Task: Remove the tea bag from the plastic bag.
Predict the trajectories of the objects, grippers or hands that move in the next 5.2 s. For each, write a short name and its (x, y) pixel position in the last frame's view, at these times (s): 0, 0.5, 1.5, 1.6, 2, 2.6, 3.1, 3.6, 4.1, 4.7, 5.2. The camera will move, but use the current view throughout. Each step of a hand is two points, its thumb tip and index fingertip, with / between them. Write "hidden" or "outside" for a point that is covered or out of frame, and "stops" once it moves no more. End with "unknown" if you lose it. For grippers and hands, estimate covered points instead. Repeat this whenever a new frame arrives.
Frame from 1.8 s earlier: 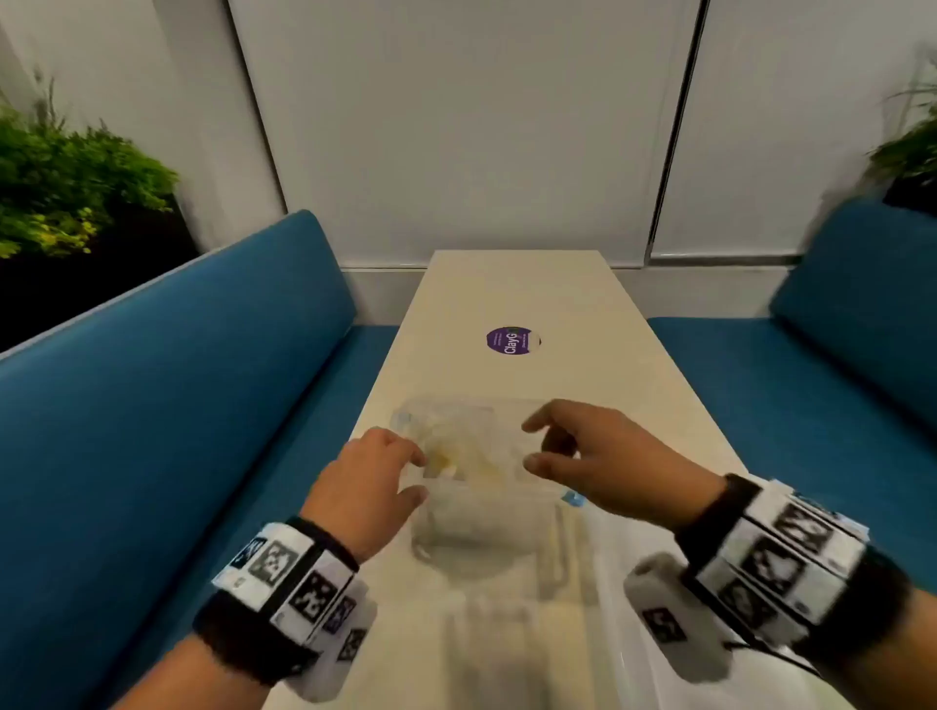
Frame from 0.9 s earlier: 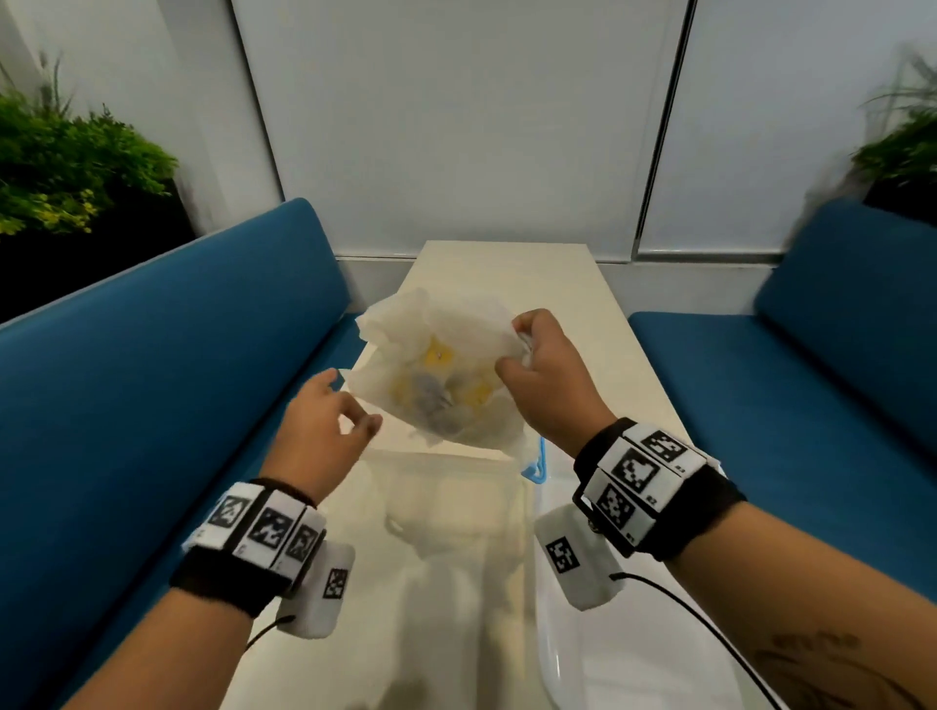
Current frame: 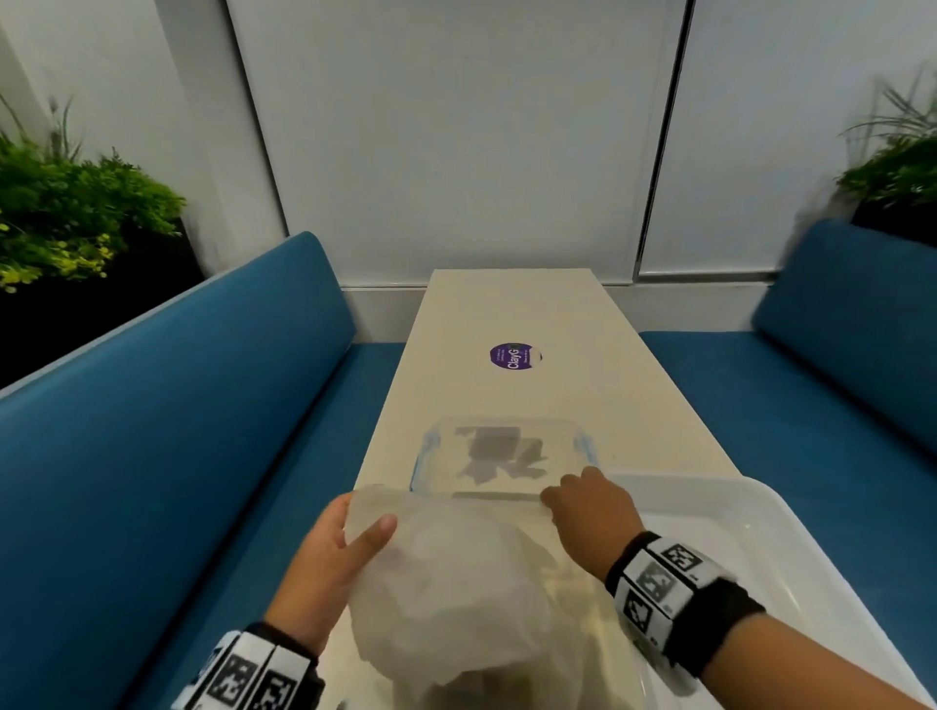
translucent plastic bag of tea bags: (454, 600) (479, 576) (477, 571) (474, 568) (488, 576) (481, 589) (480, 600) (454, 614) (460, 632) (476, 644) (470, 632)
clear plastic box with blue clips: (504, 471) (475, 464) stops
left hand: (410, 521)/(395, 501) (411, 459)/(412, 469) (338, 443)/(338, 449) (327, 442)/(327, 448) (363, 453)/(361, 499) (343, 475)/(355, 503) (348, 538)/(343, 551) (351, 513)/(371, 510) (377, 574)/(422, 562) (420, 645)/(428, 638) (414, 645)/(426, 586)
right hand: (566, 501)/(550, 496) (480, 481)/(472, 461) (575, 452)/(575, 457) (598, 444)/(598, 453) (603, 445)/(605, 448) (596, 448)/(598, 461) (567, 451)/(570, 469) (514, 567)/(530, 578) (539, 533)/(509, 535) (532, 561)/(502, 567) (542, 568)/(515, 585)

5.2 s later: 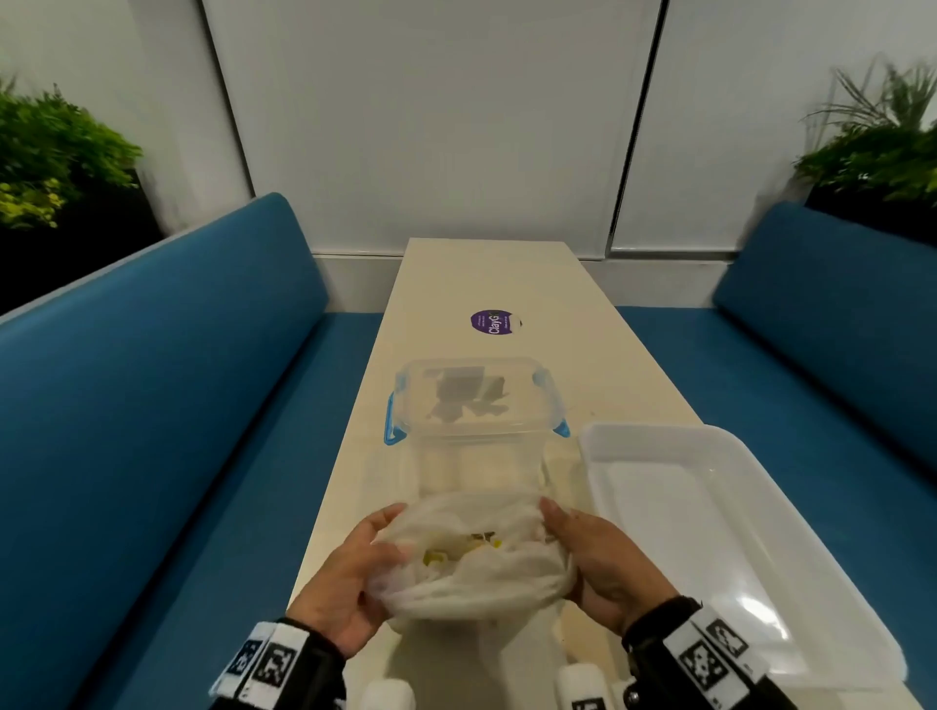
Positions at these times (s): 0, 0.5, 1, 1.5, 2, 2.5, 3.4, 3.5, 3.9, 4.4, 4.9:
translucent plastic bag of tea bags: (471, 558) (470, 552) (468, 559) (458, 571) (463, 578) (457, 576) (458, 585) (456, 586) (441, 583) (440, 590) (429, 586)
left hand: (423, 566)/(428, 519) (391, 515)/(406, 522) (426, 550)/(422, 561) (401, 523)/(430, 530) (380, 529)/(422, 552) (408, 565)/(401, 529) (403, 533)/(409, 566) (391, 530)/(412, 548) (383, 564)/(410, 539) (387, 598)/(408, 518) (381, 591)/(404, 512)
right hand: (538, 499)/(512, 518) (499, 557)/(503, 528) (522, 501)/(498, 501) (507, 537)/(503, 557) (497, 536)/(478, 535) (516, 525)/(493, 538) (511, 494)/(509, 512) (509, 498)/(510, 499) (473, 553)/(467, 519) (470, 610)/(469, 521) (419, 577)/(421, 516)

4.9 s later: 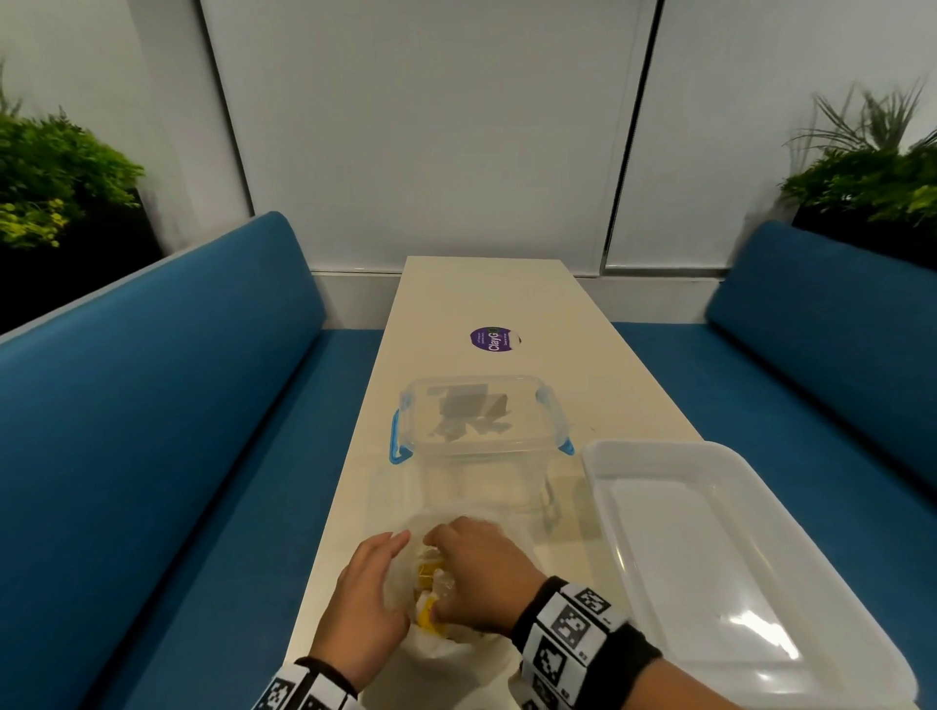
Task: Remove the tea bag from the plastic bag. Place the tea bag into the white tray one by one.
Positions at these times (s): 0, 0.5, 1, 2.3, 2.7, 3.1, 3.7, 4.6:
translucent plastic bag of tea bags: (439, 608) (438, 607) (448, 592) (437, 568) stops
bunch of tea bags with yellow tags: hidden (426, 571) (455, 507) (633, 508) (651, 519) (644, 520) (619, 519) (600, 514)
tea bag with yellow tag: hidden hidden hidden hidden hidden hidden (685, 506) (661, 452)
left hand: (389, 614)/(412, 532) (390, 606)/(414, 522) (389, 602)/(406, 528) (657, 471)/(655, 472) (642, 497)/(644, 479) (627, 487)/(640, 491) (616, 491)/(621, 489) (604, 486)/(609, 487)
right hand: (428, 599)/(428, 536) (426, 582)/(427, 546) (469, 523)/(453, 512) (624, 503)/(606, 471) (649, 495)/(646, 493) (662, 483)/(659, 518) (700, 521)/(680, 500) (659, 449)/(665, 451)

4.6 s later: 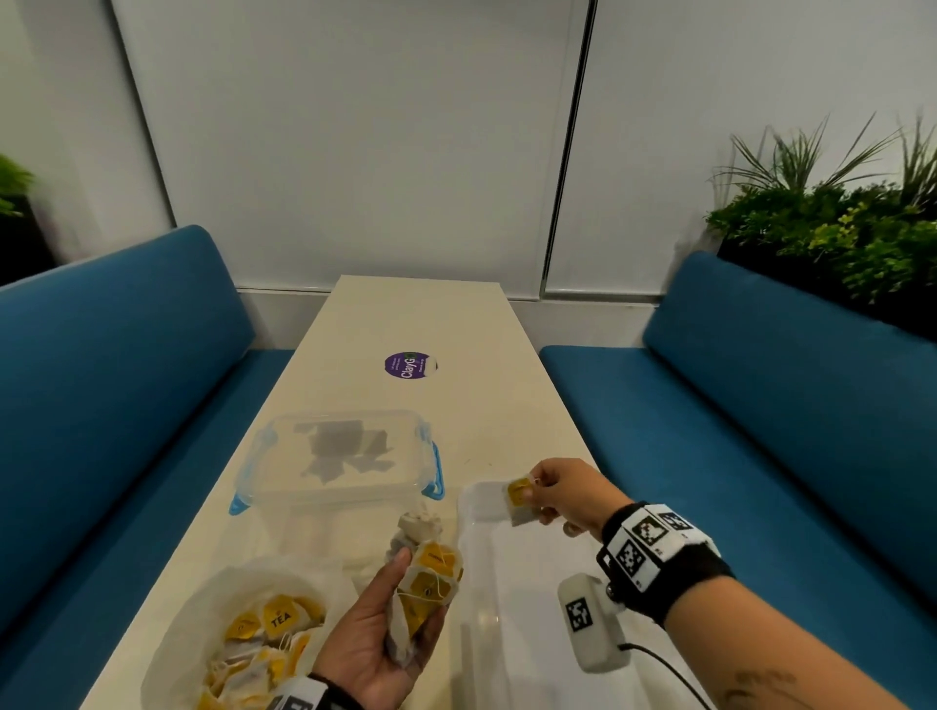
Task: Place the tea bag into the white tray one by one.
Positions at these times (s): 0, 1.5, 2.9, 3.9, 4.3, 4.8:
bunch of tea bags with yellow tags: (425, 580) (469, 610) (446, 632) (430, 634) (428, 633) (460, 624)
tea bag with yellow tag: (521, 499) (481, 516) stops
tea bag with yellow tag: hidden hidden (533, 525) (485, 528) (480, 547) (480, 547)
left hand: (424, 549)/(449, 544) (471, 576)/(504, 593) (450, 602)/(475, 612) (435, 607)/(450, 613) (432, 604)/(451, 609) (463, 591)/(491, 589)
right hand: (523, 495)/(526, 498) (520, 550)/(490, 526) (535, 518)/(539, 530) (483, 525)/(489, 528) (483, 504)/(499, 500) (474, 557)/(485, 560)

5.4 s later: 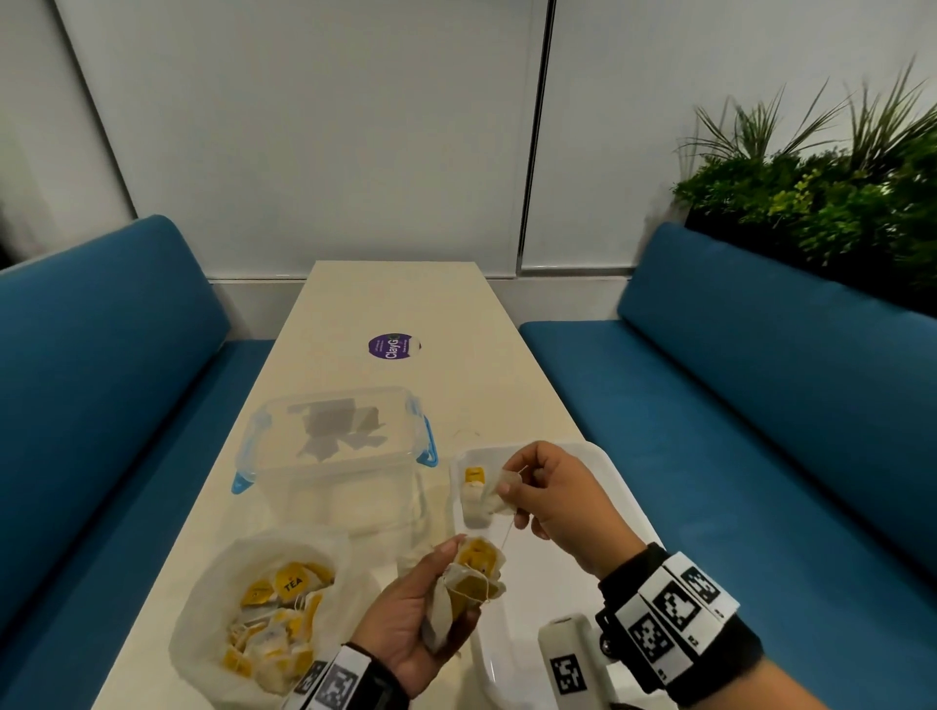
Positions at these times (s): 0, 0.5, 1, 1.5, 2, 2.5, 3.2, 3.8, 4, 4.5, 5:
bunch of tea bags with yellow tags: (464, 583) (442, 563) (448, 567) (439, 556) (426, 557) (424, 566) (431, 574) (433, 569) (432, 568) (426, 570) (421, 561)
tea bag with yellow tag: hidden hidden (503, 579) (510, 648) (510, 648) (510, 648) (452, 529) (452, 529) (475, 482) (487, 516) (479, 518)
left hand: (468, 544)/(484, 543) (434, 521)/(456, 527) (452, 524)/(465, 524) (424, 507)/(455, 511) (436, 524)/(439, 518) (432, 533)/(437, 529) (455, 530)/(463, 517) (457, 527)/(467, 510) (450, 539)/(459, 530) (438, 536)/(445, 534) (435, 533)/(442, 533)
right hand: (499, 481)/(503, 476) (505, 466)/(497, 469) (488, 490)/(475, 487) (446, 501)/(437, 485) (494, 538)/(497, 535) (513, 610)/(494, 590) (447, 513)/(451, 504) (459, 525)/(445, 515) (484, 474)/(484, 477) (494, 512)/(477, 504) (471, 489)/(475, 475)

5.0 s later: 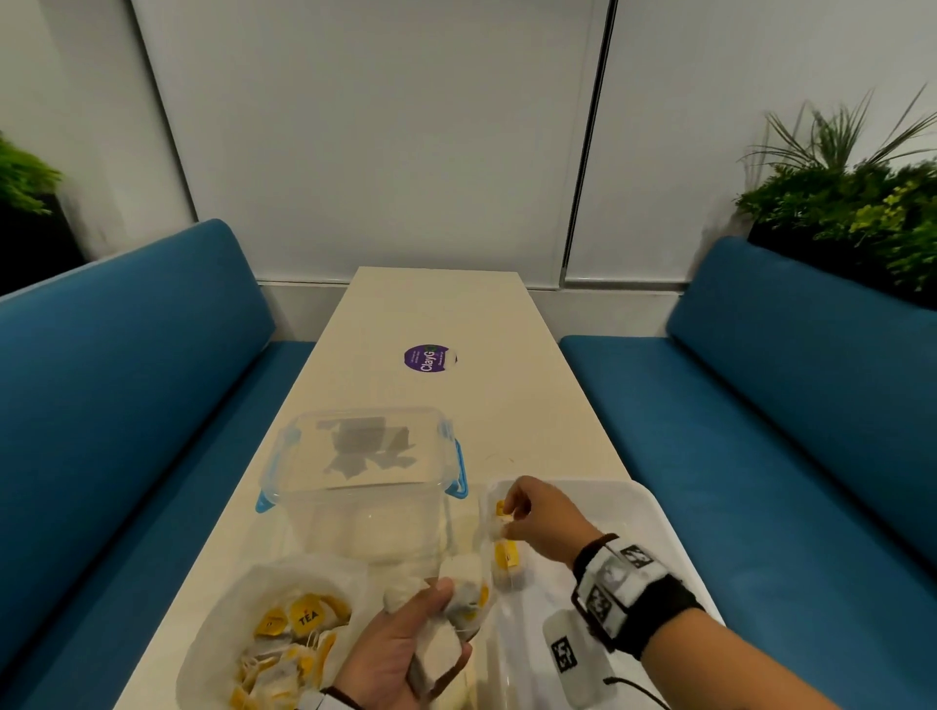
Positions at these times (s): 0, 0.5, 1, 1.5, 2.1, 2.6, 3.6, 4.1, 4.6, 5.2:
bunch of tea bags with yellow tags: (442, 615) (449, 600) (460, 618) (478, 641) (461, 606) (449, 605) (445, 601) (444, 601) (435, 597) (431, 600)
tea bag with yellow tag: hidden (483, 575) (512, 532) (512, 510) (516, 509) (484, 566) (494, 543) (482, 557) (526, 530) (513, 582)
left hand: (460, 582)/(467, 586) (468, 560)/(480, 556) (467, 574)/(478, 568) (519, 676)/(510, 607) (458, 553)/(484, 565) (461, 553)/(485, 533) (453, 546)/(475, 539) (469, 549)/(483, 539) (449, 558)/(455, 543) (438, 561)/(454, 557)
right hand: (502, 528)/(507, 513) (480, 571)/(485, 548) (528, 517)/(520, 529) (529, 497)/(522, 514) (530, 494)/(526, 513) (489, 537)/(482, 515) (497, 503)/(495, 525) (472, 569)/(482, 503) (532, 517)/(530, 515) (519, 569)/(525, 574)

